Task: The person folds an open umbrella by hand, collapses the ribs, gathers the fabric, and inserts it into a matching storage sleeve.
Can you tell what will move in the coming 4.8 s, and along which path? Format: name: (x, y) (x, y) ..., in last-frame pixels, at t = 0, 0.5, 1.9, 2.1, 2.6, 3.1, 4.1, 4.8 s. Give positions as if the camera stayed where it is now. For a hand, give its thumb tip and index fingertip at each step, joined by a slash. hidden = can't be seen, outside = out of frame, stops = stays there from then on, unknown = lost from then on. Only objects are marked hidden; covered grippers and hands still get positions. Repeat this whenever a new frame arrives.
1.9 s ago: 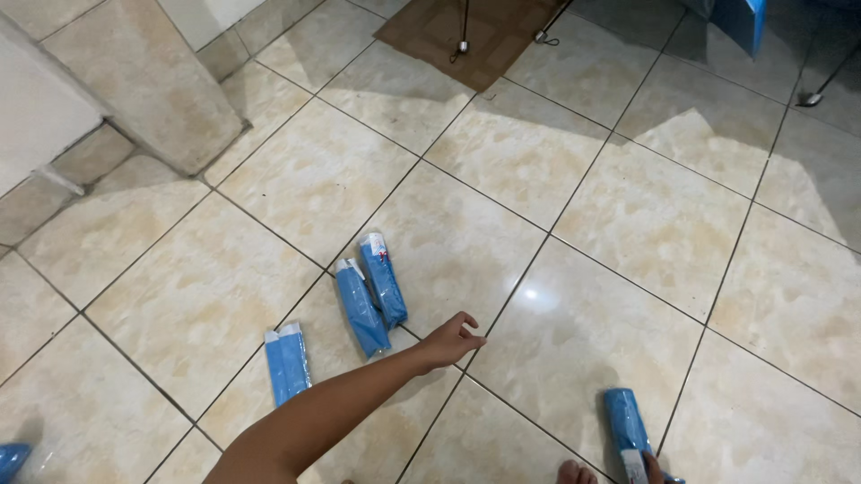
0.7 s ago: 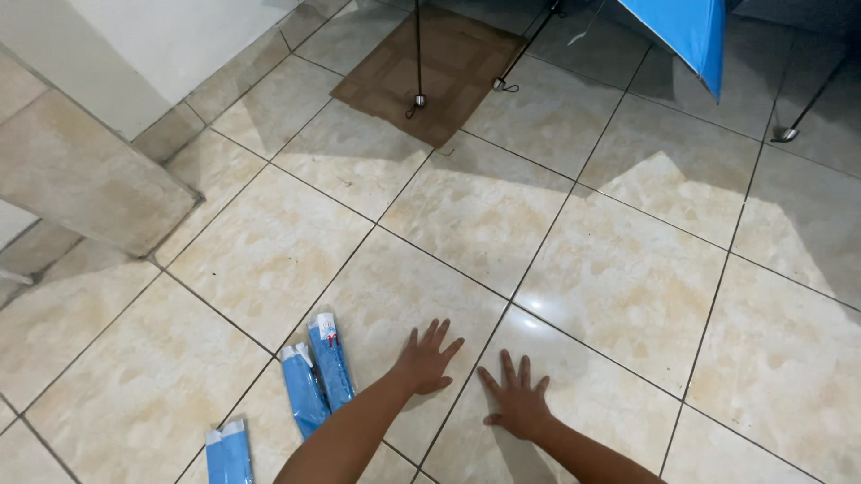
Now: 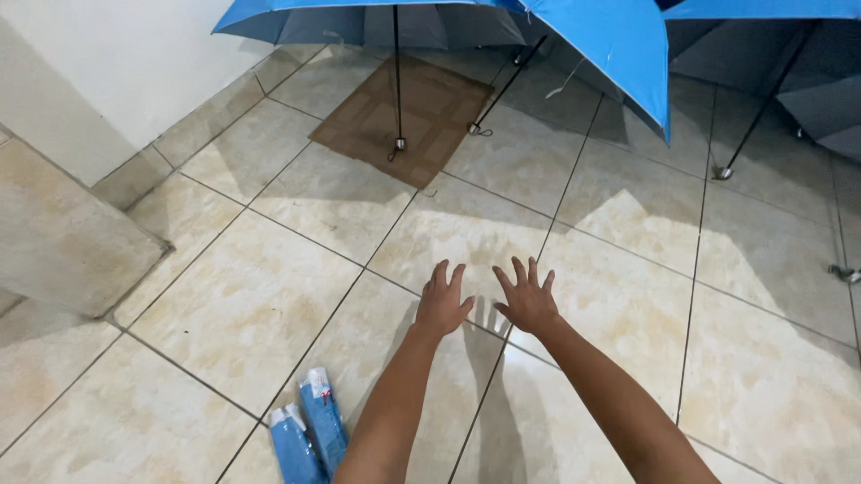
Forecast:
blue umbrella with silver lining: (592, 34) (592, 34) (697, 42) (725, 50) (816, 80) outside (459, 330) (455, 329)
left hand: (474, 305)/(463, 274) (570, 169)/(559, 142) (610, 173)/(591, 135) (678, 143)/(667, 90) (584, 234)/(589, 181) (596, 262)/(603, 260) (495, 279)/(484, 257) (475, 297)/(471, 313)
right hand: (497, 313)/(497, 276) (551, 147)/(562, 108) (624, 179)/(643, 143) (680, 176)/(692, 141) unknown

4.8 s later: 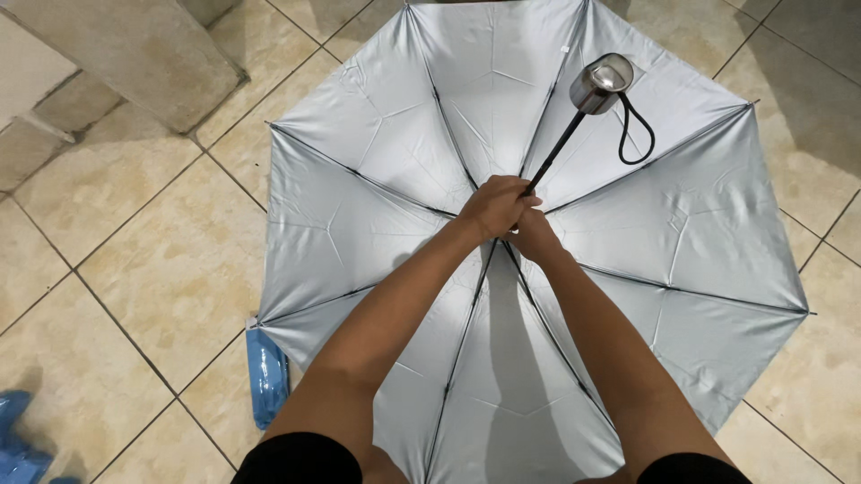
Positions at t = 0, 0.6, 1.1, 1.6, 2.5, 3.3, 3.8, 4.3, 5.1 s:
blue umbrella with silver lining: (509, 229) (502, 221) (507, 212) (549, 220) (559, 220) (559, 229) stops
left hand: (540, 200)/(531, 216) (534, 189)/(526, 203) (544, 185)/(534, 186) (510, 308)/(498, 273) (539, 250)/(525, 236) (505, 233)/(506, 221) (519, 277)/(545, 231) (523, 263)/(520, 232) (508, 246)/(508, 219)
right hand: (501, 241)/(503, 225) (501, 224)/(507, 223) (513, 200)/(516, 197) (561, 202)/(568, 191) (551, 219)/(552, 214) (567, 216)/(578, 213) (549, 213)/(555, 219) (552, 219)/(560, 228) (559, 227)/(566, 221)

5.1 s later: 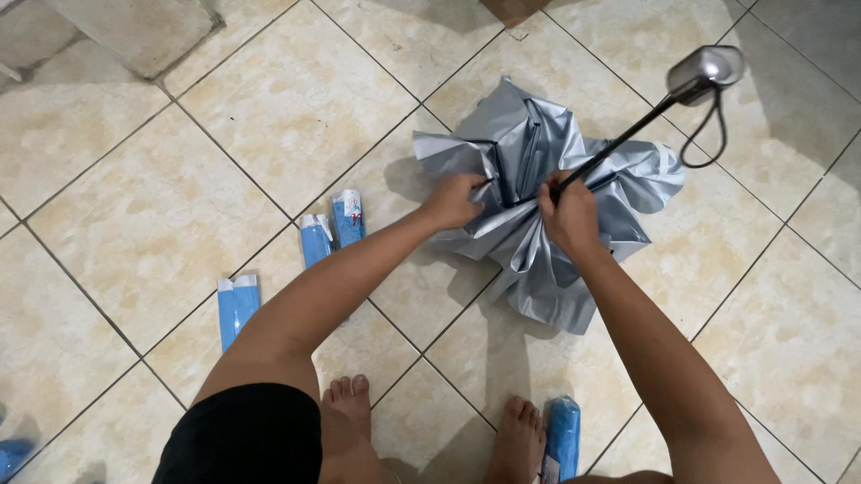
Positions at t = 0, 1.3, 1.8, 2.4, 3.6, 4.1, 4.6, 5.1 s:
blue umbrella with silver lining: (541, 202) (538, 201) (531, 203) (538, 200) (573, 191) (562, 197) (536, 194) (534, 198)
left hand: (493, 213)/(494, 186) (479, 174)/(455, 188) (497, 207)/(494, 176) (483, 240)/(518, 201) (483, 235)/(473, 192) (512, 269)/(519, 265) (525, 247)/(515, 241) (463, 224)/(459, 223)
right hand: (545, 195)/(551, 189) (550, 191)/(558, 194) (528, 208)/(534, 199) (544, 180)/(549, 187) (611, 177)/(610, 182) (567, 183)/(572, 189) (531, 197)/(543, 203) (560, 198)/(568, 203)

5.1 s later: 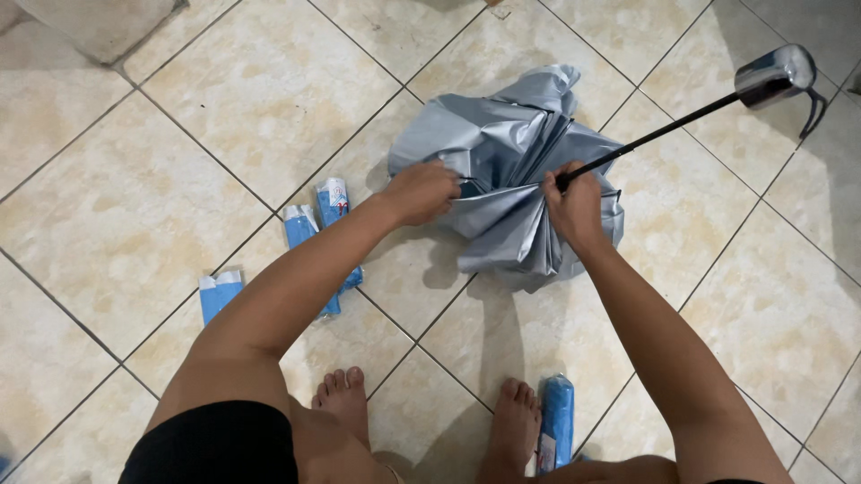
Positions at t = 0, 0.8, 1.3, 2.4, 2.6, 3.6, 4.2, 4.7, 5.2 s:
blue umbrella with silver lining: (525, 181) (517, 178) (521, 180) (539, 191) (537, 188) (523, 195) (524, 201) (532, 201) (538, 203)
left hand: (453, 211)/(449, 210) (497, 243)/(525, 203) (492, 244)/(503, 203) (455, 187)/(462, 188) (492, 177)/(475, 169) (496, 203)/(509, 183) (484, 180)/(471, 174) (488, 222)/(504, 216) (466, 220)/(464, 225)
right hand: (551, 181)/(558, 186) (528, 184)/(540, 185) (530, 181)/(541, 184) (556, 193)/(565, 192) (545, 200)/(554, 198) (524, 196)/(533, 195) (522, 206)/(531, 203) (531, 181)/(544, 188) (539, 184)/(549, 188)

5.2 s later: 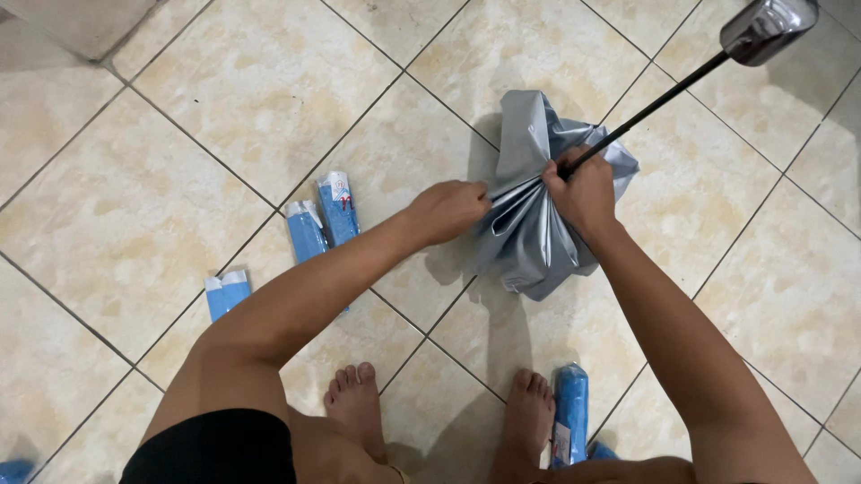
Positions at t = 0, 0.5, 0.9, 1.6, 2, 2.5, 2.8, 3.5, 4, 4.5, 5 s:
blue umbrella with silver lining: (549, 191) (543, 193) (534, 192) (546, 181) (558, 190) (571, 198) (561, 202) (559, 222) (568, 226) (562, 219) (559, 233)
left hand: (474, 212)/(472, 218) (527, 291)/(527, 291) (528, 204)/(534, 192) (516, 174)/(481, 208) (507, 211)/(524, 160) (519, 232)/(552, 184) (542, 230)/(537, 218) (504, 213)/(511, 200) (534, 267)/(549, 239) (522, 245)/(541, 232) (510, 226)/(529, 197)
right hand: (550, 171)/(560, 175) (540, 195)/(550, 194) (536, 189)/(547, 192) (570, 173)/(587, 178) (570, 185)/(581, 182) (581, 174)/(587, 178) (562, 188)/(576, 188) (566, 190)/(578, 189) (577, 186)/(585, 189) (582, 187)/(589, 188) (587, 206)/(593, 210)

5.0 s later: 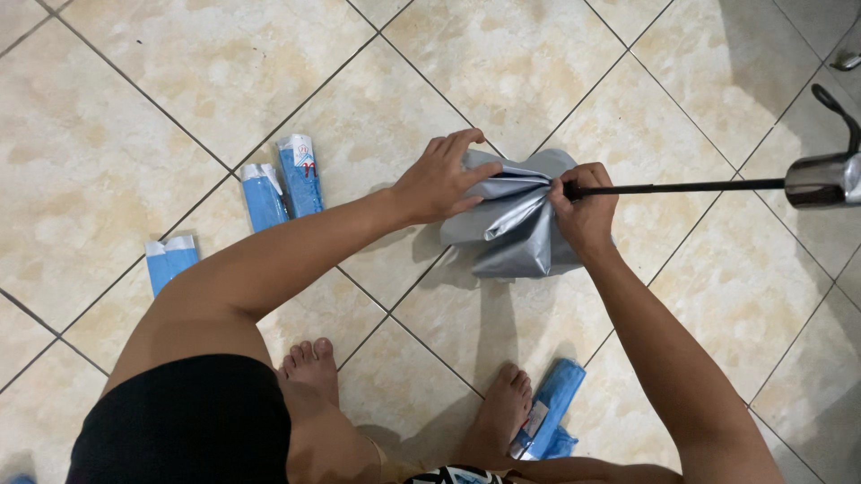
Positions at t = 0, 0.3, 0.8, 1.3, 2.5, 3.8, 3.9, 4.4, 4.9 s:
blue umbrella with silver lining: (527, 212) (530, 216) (546, 225) (525, 242) (520, 243) (524, 83) (525, 75) (610, 11) (455, 9)
left hand: (480, 203)/(501, 172) (488, 230)/(502, 214) (501, 223)/(504, 220) (504, 222)/(532, 225) (515, 259)/(538, 219) (467, 52)/(467, 64) (466, 40)/(465, 59) outside (379, 19)/(384, 31)
right hand: (557, 187)/(562, 191) (554, 195)/(562, 195) (544, 257)/(550, 253) (500, 298)/(505, 294) (528, 245)/(529, 236) (598, 185)/(617, 157) (568, 195)/(591, 162) (557, 174)/(621, 121) (497, 118)/(533, 116)

